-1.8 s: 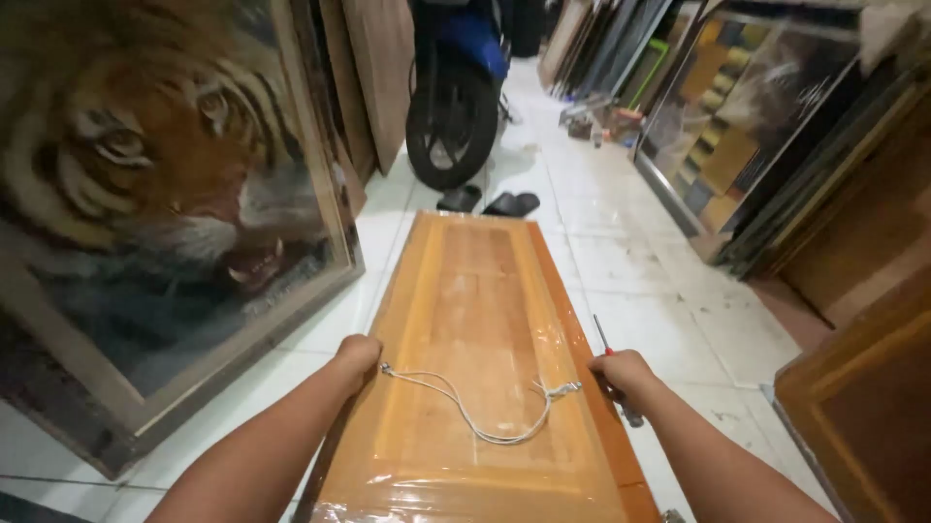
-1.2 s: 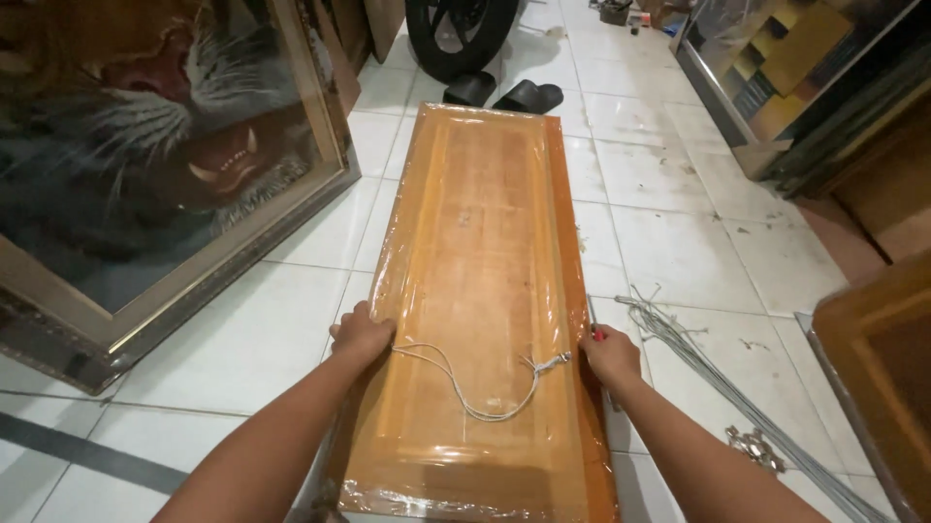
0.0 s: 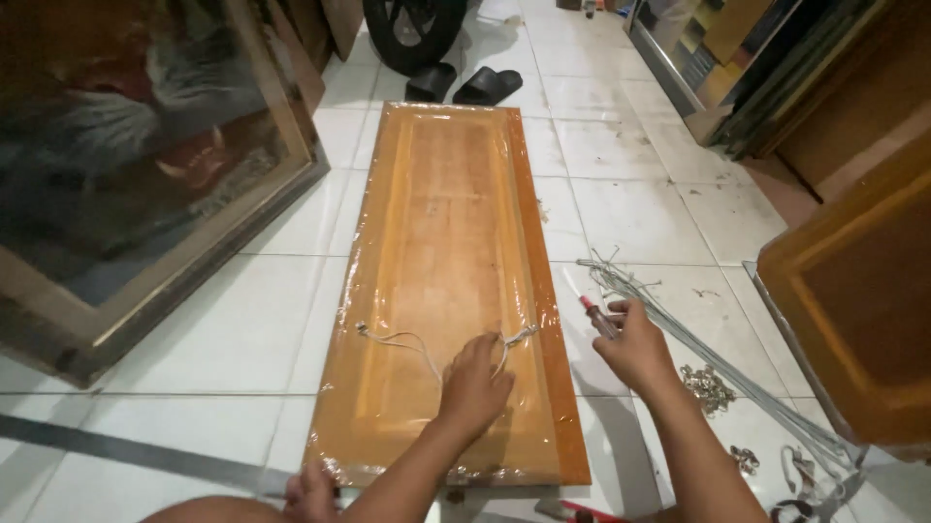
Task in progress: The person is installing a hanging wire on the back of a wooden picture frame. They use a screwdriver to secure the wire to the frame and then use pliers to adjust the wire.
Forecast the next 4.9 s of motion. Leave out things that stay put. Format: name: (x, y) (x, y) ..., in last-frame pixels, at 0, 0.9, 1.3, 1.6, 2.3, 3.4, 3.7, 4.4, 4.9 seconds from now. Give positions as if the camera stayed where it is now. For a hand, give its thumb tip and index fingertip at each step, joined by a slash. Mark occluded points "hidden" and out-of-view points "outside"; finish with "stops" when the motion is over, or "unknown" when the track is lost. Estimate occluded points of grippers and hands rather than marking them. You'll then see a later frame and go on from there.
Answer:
red and black screwdriver: (592, 309) (557, 279) (551, 281) (550, 282) (554, 282) (534, 292) stops
left hand: (505, 373)/(498, 337) (513, 380)/(523, 348) (513, 382)/(523, 349) (512, 382)/(523, 349) (510, 386)/(507, 333) (516, 396)/(501, 351) (517, 398)/(501, 351) stops
right hand: (598, 341)/(612, 310) (560, 269)/(567, 245) (553, 272)/(561, 245) (551, 273)/(557, 251) (550, 265)/(568, 269) (504, 278)/(557, 270) (531, 274)/(547, 306) (526, 288)/(545, 280) (546, 297)/(546, 280)

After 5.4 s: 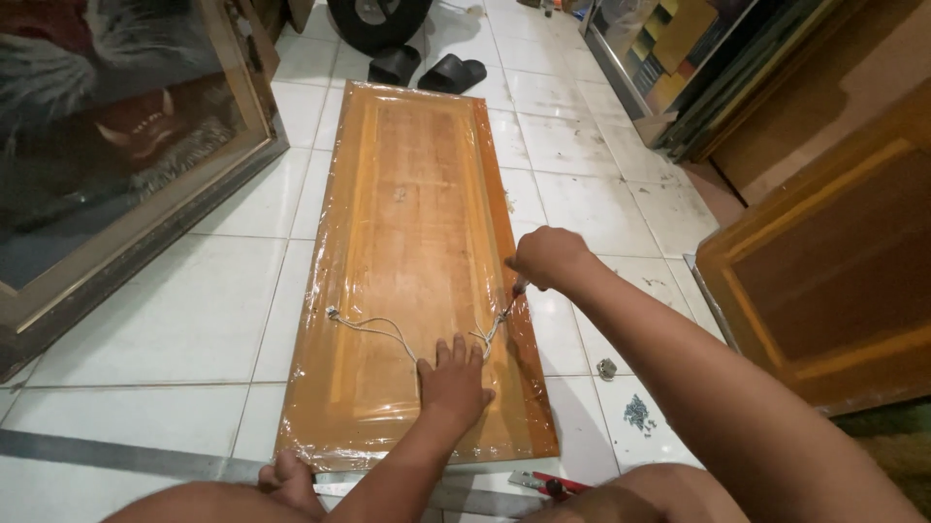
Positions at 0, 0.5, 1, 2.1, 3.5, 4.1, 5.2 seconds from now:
right hand: (506, 263)/(532, 275) (530, 286)/(516, 290) (533, 280)/(534, 266) (523, 273)/(546, 294) (523, 289)/(531, 276) (507, 262)/(534, 265) (515, 295)/(528, 271)

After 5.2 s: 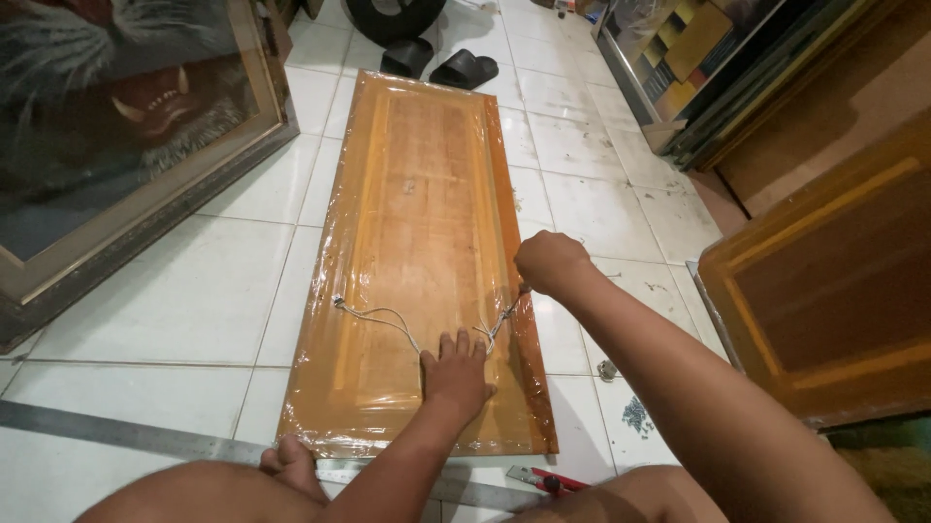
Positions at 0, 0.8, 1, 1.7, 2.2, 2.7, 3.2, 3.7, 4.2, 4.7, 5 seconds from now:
right hand: (521, 293)/(535, 270) (500, 258)/(536, 232) (523, 291)/(537, 275) (522, 264)/(548, 264) (520, 281)/(514, 287) (531, 277)/(548, 276) (523, 284)/(515, 226) (537, 266)/(556, 275) (533, 278)/(519, 274) (542, 282)/(559, 277) (544, 287)/(546, 267)

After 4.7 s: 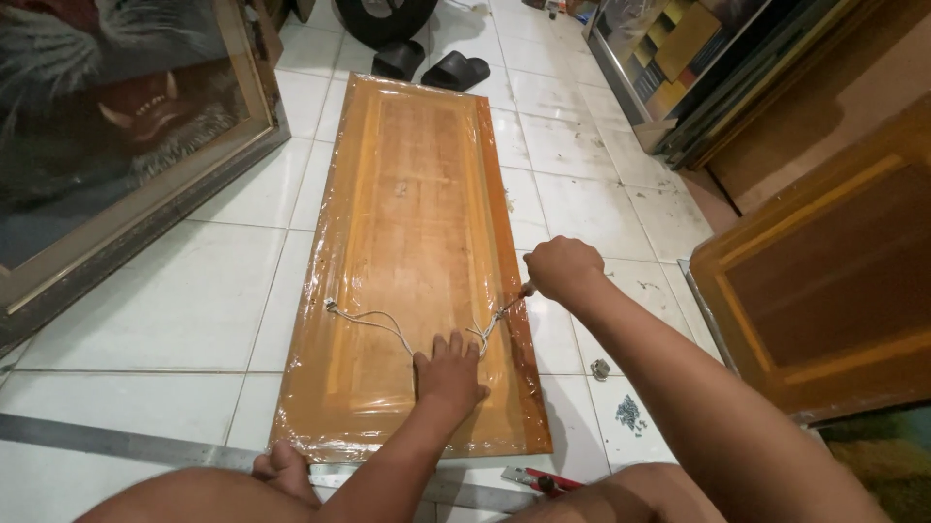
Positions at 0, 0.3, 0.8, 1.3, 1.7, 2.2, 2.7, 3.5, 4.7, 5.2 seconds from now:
right hand: (535, 281)/(551, 277) (537, 287)/(538, 267) (507, 266)/(539, 214) (519, 282)/(521, 274) (518, 284)/(509, 241) (525, 276)/(532, 271) (508, 292)/(504, 235) (522, 275)/(515, 269) (523, 277)/(538, 270) (519, 286)/(510, 271)

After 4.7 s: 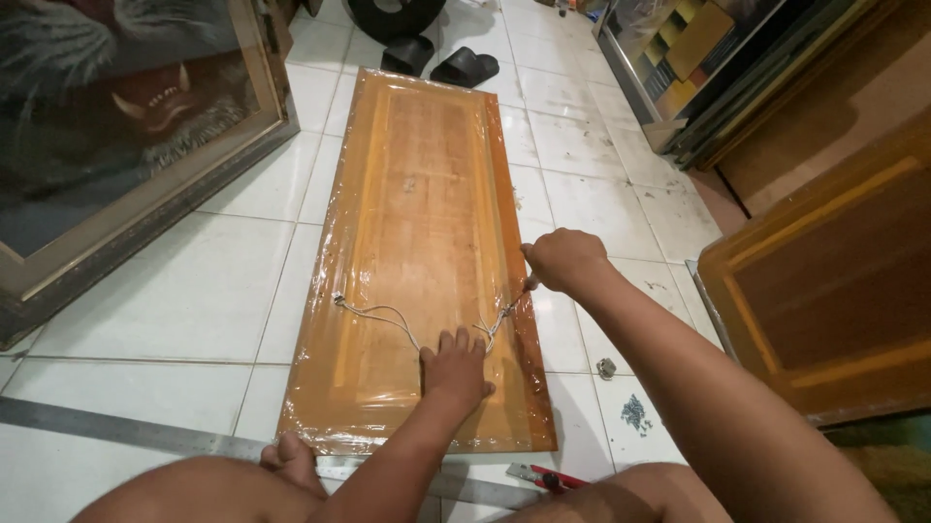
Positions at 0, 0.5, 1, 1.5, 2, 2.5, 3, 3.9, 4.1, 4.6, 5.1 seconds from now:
right hand: (531, 275)/(546, 268) (527, 284)/(517, 269) (544, 272)/(550, 262) (514, 285)/(509, 281) (505, 272)/(534, 274) (523, 277)/(519, 250) (538, 271)/(543, 270) (535, 273)/(532, 265) (533, 278)/(521, 281) (532, 255)/(555, 265) (520, 282)/(505, 255)

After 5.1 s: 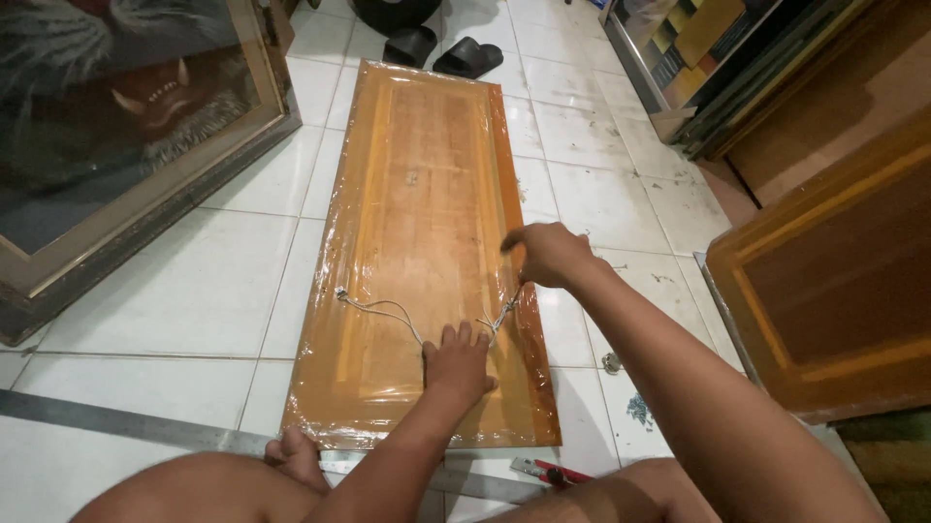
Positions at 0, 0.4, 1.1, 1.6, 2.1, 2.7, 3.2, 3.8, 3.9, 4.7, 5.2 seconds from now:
red and black screwdriver: (524, 278) (535, 271) (536, 274) (537, 275) (538, 280) (538, 274) (533, 277) (534, 279) (535, 282) (543, 280) (516, 272)
right hand: (523, 278)/(508, 251) (536, 261)/(547, 253) (523, 252)/(560, 249) (543, 270)/(531, 267) (549, 278)/(545, 281) (553, 271)/(537, 245) (545, 272)/(527, 275) (535, 285)/(536, 272) (541, 283)/(536, 278) (542, 289)/(547, 298) (524, 291)/(526, 302)

